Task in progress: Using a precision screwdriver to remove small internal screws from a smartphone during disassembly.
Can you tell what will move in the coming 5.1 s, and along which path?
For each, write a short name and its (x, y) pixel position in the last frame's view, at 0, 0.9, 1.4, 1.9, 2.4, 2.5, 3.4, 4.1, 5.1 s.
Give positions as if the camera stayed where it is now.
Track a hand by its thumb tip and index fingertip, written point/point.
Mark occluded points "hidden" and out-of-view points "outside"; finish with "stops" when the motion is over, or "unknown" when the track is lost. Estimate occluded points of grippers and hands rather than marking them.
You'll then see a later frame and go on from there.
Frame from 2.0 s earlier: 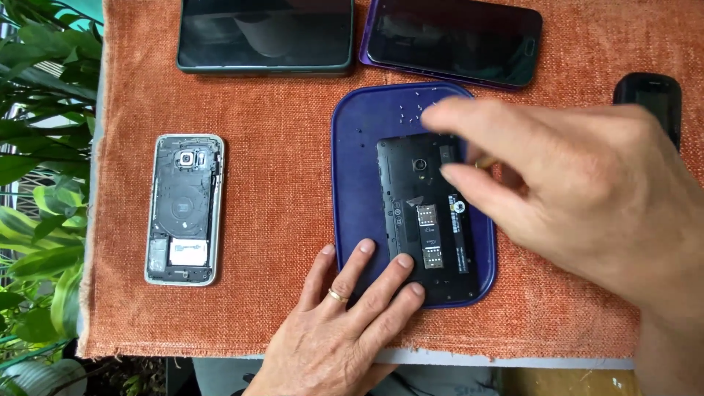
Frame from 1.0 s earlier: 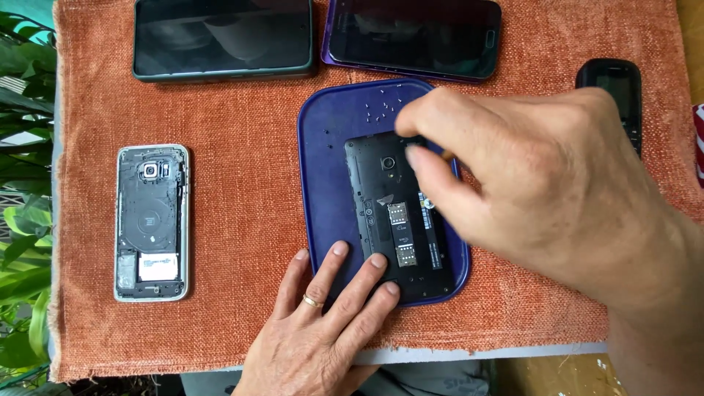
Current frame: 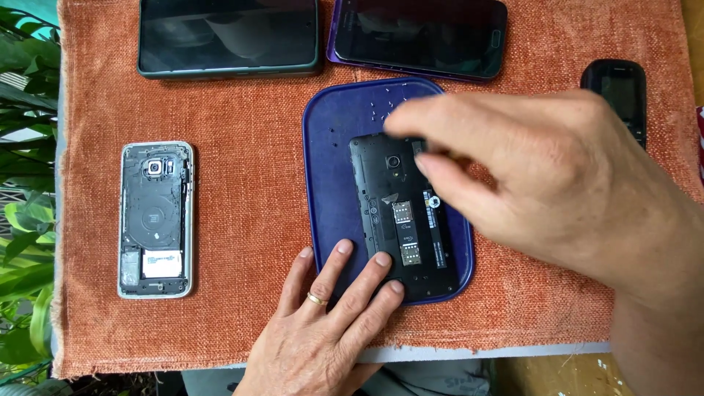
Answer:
left hand: (379, 356)/(399, 288) (382, 348)/(399, 287) (382, 347)/(398, 286) (384, 347)/(398, 286) (392, 365)/(396, 287) (398, 363)/(397, 285) (385, 343)/(400, 286) stops
right hand: (432, 144)/(397, 126) (426, 143)/(390, 129) (437, 148)/(393, 121) (437, 156)/(385, 131) (425, 162)/(374, 154) (442, 178)/(370, 156) (421, 138)/(398, 124) (429, 150)/(394, 124) (422, 154)/(393, 134)

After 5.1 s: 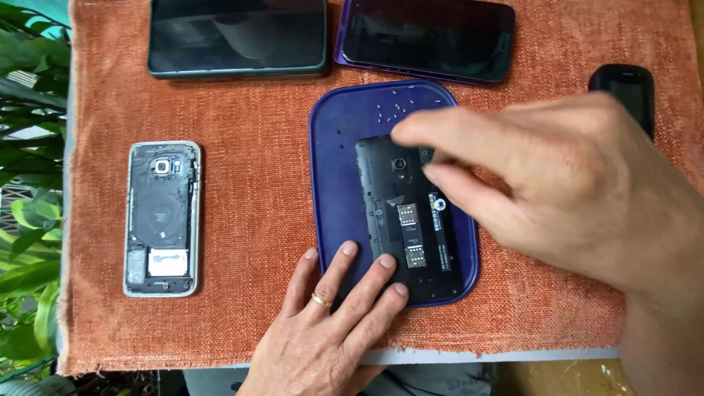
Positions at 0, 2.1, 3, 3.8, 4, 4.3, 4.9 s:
left hand: (388, 349)/(403, 290) (376, 395)/(389, 389) (404, 367)/(402, 292) (388, 364)/(410, 295) (389, 363)/(411, 295) (389, 357)/(412, 294) (390, 354)/(411, 295)
right hand: (430, 157)/(402, 137) (469, 156)/(415, 134) (445, 155)/(413, 136) (434, 152)/(419, 128) (436, 142)/(421, 136) (435, 152)/(422, 137) (454, 136)/(435, 135)

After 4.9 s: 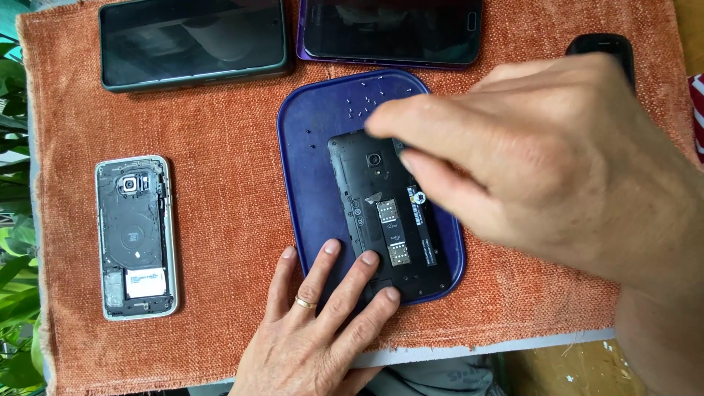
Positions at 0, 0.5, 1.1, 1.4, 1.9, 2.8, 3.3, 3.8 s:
left hand: (381, 354)/(394, 294) (378, 358)/(394, 293) (387, 359)/(395, 293) (388, 354)/(397, 294) (399, 378)/(393, 292) (413, 383)/(395, 287) (415, 371)/(396, 290) (413, 361)/(395, 297)
right hand: (413, 130)/(391, 131) (386, 158)/(356, 135) (405, 126)/(385, 112) (409, 134)/(384, 113) (421, 157)/(386, 140) (412, 156)/(374, 136) (417, 148)/(369, 133) (414, 162)/(378, 144)

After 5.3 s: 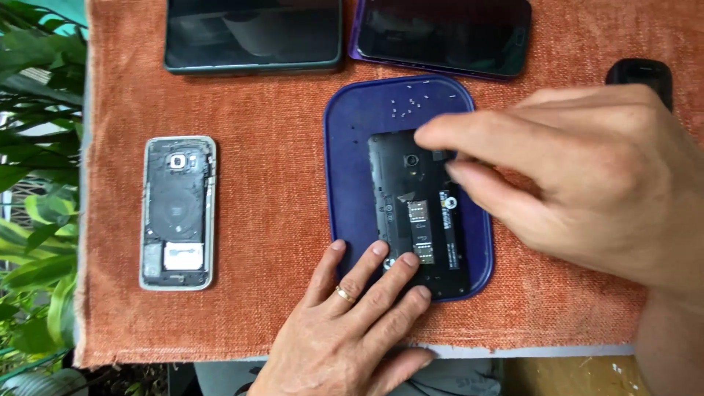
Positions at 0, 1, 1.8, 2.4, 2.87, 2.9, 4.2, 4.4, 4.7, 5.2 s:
gold precision screwdriver: hidden (482, 156) (482, 157) (481, 157) (501, 115) (503, 114) (463, 77) (431, 96) (426, 102) (471, 96)
left hand: (432, 353)/(424, 295) (434, 354)/(425, 292) (437, 350)/(426, 291) (436, 352)/(425, 292) (436, 349)/(411, 281) (435, 350)/(411, 282) (417, 355)/(407, 285) (412, 351)/(405, 286) (410, 352)/(407, 288) (414, 350)/(396, 277)
right hand: (449, 144)/(427, 130) (464, 139)/(431, 121) (448, 151)/(442, 133) (457, 163)/(430, 120) (466, 126)/(475, 123) (470, 120)/(491, 121) (453, 75)/(458, 7) (422, 104)/(427, 26) (417, 111)/(421, 32) (465, 76)/(474, 63)

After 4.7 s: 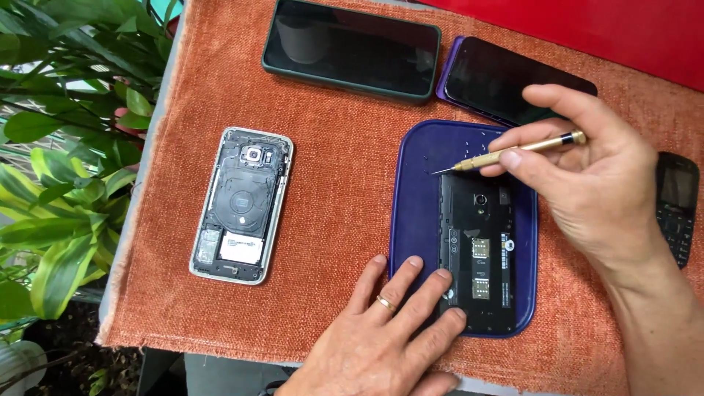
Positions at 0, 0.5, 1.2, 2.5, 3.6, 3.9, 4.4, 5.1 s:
gold precision screwdriver: (512, 152) (551, 156) (570, 338) (564, 340) (506, 371) (523, 365) (515, 366) (517, 363)
left hand: (456, 378)/(458, 316) (462, 377)/(457, 304) (463, 370)/(446, 297) (464, 370)/(457, 302) (447, 382)/(452, 315) (447, 382)/(451, 315) (445, 380)/(451, 314) (450, 384)/(457, 307)
right hand: (501, 158)/(524, 92) (550, 138)/(560, 129) (582, 318)/(625, 291) (569, 329)/(634, 308) (499, 355)/(482, 325) (485, 345)/(483, 319) (481, 338)/(474, 318) (497, 350)/(465, 316)

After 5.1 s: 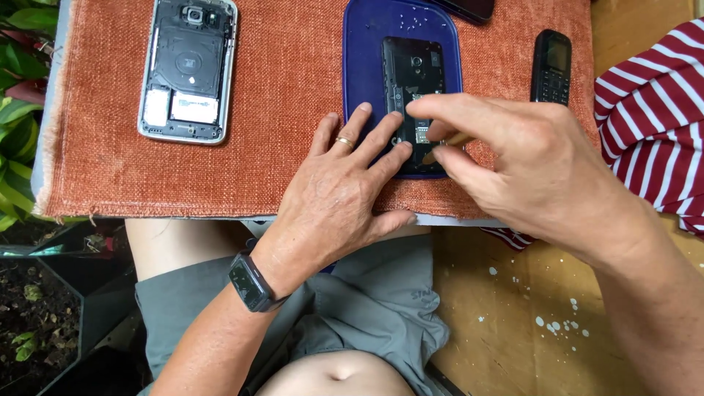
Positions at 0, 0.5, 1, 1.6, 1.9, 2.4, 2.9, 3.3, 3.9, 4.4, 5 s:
right hand: (440, 143)/(415, 108) (439, 139)/(420, 108) (438, 126)/(435, 119) (433, 137)/(417, 109) (438, 139)/(423, 102) (435, 134)/(424, 110) (437, 145)/(416, 115) (433, 143)/(419, 116) (432, 142)/(415, 114) (441, 141)/(415, 113) (444, 141)/(420, 115)

